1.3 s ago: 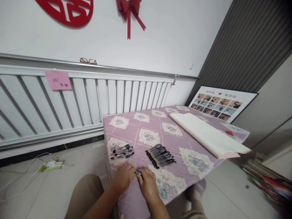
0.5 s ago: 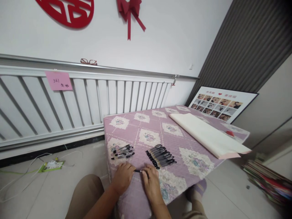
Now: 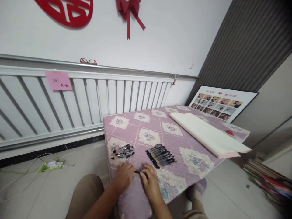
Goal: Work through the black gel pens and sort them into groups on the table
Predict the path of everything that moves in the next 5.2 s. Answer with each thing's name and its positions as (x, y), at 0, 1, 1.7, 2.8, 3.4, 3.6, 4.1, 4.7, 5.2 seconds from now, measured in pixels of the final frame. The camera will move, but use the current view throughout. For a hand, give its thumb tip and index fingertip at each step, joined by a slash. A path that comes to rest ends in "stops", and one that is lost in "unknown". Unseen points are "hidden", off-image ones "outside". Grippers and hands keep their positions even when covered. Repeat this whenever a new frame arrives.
black gel pen: (136, 172) (136, 171) (136, 172) (132, 165) (129, 159) (129, 156) (123, 158) stops
clear and black pen cap: hidden hidden hidden (145, 171) (142, 172) (143, 171) (139, 164) (133, 161) (128, 160)
left hand: (134, 172)/(136, 173) (134, 172)/(136, 173) (134, 172)/(135, 173) (129, 167)/(131, 166) (128, 160)/(128, 160) (127, 158)/(127, 157) (127, 169)/(129, 169) (121, 168)/(126, 165) (122, 168)/(126, 164)
right hand: (142, 172)/(141, 174) (141, 172)/(140, 172) (142, 172)/(140, 174) (145, 171)/(143, 169) (143, 173)/(139, 171) (144, 172)/(140, 170) (139, 165)/(136, 164) (125, 157)/(122, 156) (131, 161)/(128, 158)

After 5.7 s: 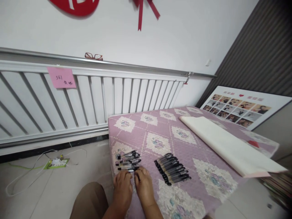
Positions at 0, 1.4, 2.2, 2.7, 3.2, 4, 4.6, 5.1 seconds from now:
black gel pen: (180, 181) (180, 181) (180, 183) (179, 190) (144, 193) (145, 188) (140, 185) (143, 188)
clear and black pen cap: hidden hidden hidden hidden hidden hidden (162, 186) (153, 180)
left hand: (126, 182)/(132, 177) (128, 183)/(134, 182) (128, 183)/(134, 182) (129, 183)/(135, 183) (129, 182)/(133, 179) (140, 188)/(143, 188) (139, 187)/(141, 187) (140, 189)/(142, 189)
right hand: (138, 175)/(133, 174) (152, 187)/(148, 183) (170, 189)/(170, 185) (167, 193)/(166, 188) (148, 195)/(144, 188) (152, 191)/(151, 187) (162, 187)/(159, 183) (154, 189)/(152, 185)

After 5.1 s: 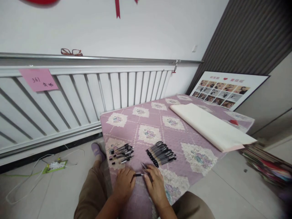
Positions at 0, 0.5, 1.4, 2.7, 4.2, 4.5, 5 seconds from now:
black gel pen: (136, 175) (137, 177) (138, 177) (137, 176) (126, 176) (130, 175) (130, 169)
clear and black pen cap: (145, 167) (145, 165) (145, 165) (145, 165) (144, 165) (144, 167) (136, 163)
left hand: (133, 177)/(135, 176) (135, 177)/(137, 177) (135, 177)/(137, 176) (134, 176)/(136, 176) (135, 175)/(136, 173) (128, 176)/(132, 172) (127, 168)/(130, 168)
right hand: (145, 174)/(144, 171) (144, 176)/(143, 177) (143, 178)/(143, 173) (144, 176)/(144, 176) (146, 171)/(144, 171) (147, 173)/(145, 173) (141, 167)/(138, 167)

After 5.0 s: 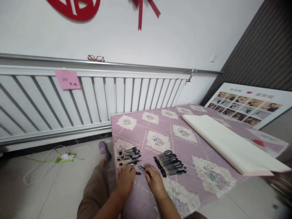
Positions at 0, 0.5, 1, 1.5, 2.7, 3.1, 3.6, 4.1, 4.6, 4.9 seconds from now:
black gel pen: (136, 173) (135, 167) (134, 166) (134, 167) (131, 166) stops
black gel pen: (175, 173) (175, 173) (175, 173) (176, 174) (142, 183) (143, 183) (142, 182) (139, 177) (142, 181) (142, 182)
clear and black pen cap: (142, 168) (137, 161) (137, 162) (137, 162) hidden hidden hidden hidden hidden hidden
left hand: (133, 172)/(136, 173) (132, 166)/(133, 166) (132, 167)/(133, 168) (132, 168)/(133, 168) (136, 178)/(139, 174) (141, 185)/(141, 181) (140, 183)/(139, 182) (138, 179)/(138, 179) (139, 182)/(139, 181) (139, 183)/(139, 182)
right hand: (147, 173)/(145, 173) (142, 165)/(139, 166) (147, 169)/(145, 168) (167, 178)/(167, 175) (151, 180)/(148, 174) (149, 187)/(147, 183) (145, 183)/(144, 183) (155, 180)/(154, 177) (148, 182)/(146, 183) (147, 183)/(146, 184)

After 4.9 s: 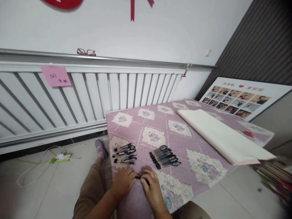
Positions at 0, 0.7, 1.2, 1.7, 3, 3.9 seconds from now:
black gel pen: (137, 177) (137, 177) (137, 177) (137, 177) (134, 170) (132, 162)
left hand: (135, 178)/(135, 177) (135, 177)/(135, 177) (135, 178)/(135, 177) (135, 178)/(135, 177) (130, 172)/(134, 169) (130, 163)/(132, 162)
right hand: (143, 178)/(141, 179) (143, 178)/(143, 174) (143, 179)/(142, 174) (143, 178)/(142, 175) (144, 176)/(145, 169) (146, 174)/(143, 169)

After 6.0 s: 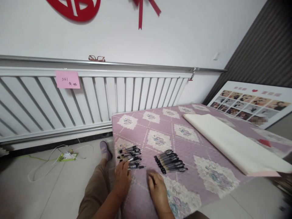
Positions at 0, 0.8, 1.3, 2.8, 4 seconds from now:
black gel pen: (176, 170) (176, 170) (176, 172) (144, 182) (144, 182)
left hand: (127, 171)/(129, 162) (127, 169)/(129, 161) (136, 180)/(141, 180) (138, 183)/(142, 182) (141, 184)/(142, 183)
right hand: (150, 176)/(147, 175) (152, 176)/(148, 175) (165, 175)/(164, 169) (151, 181)/(148, 177) (150, 182)/(148, 180)

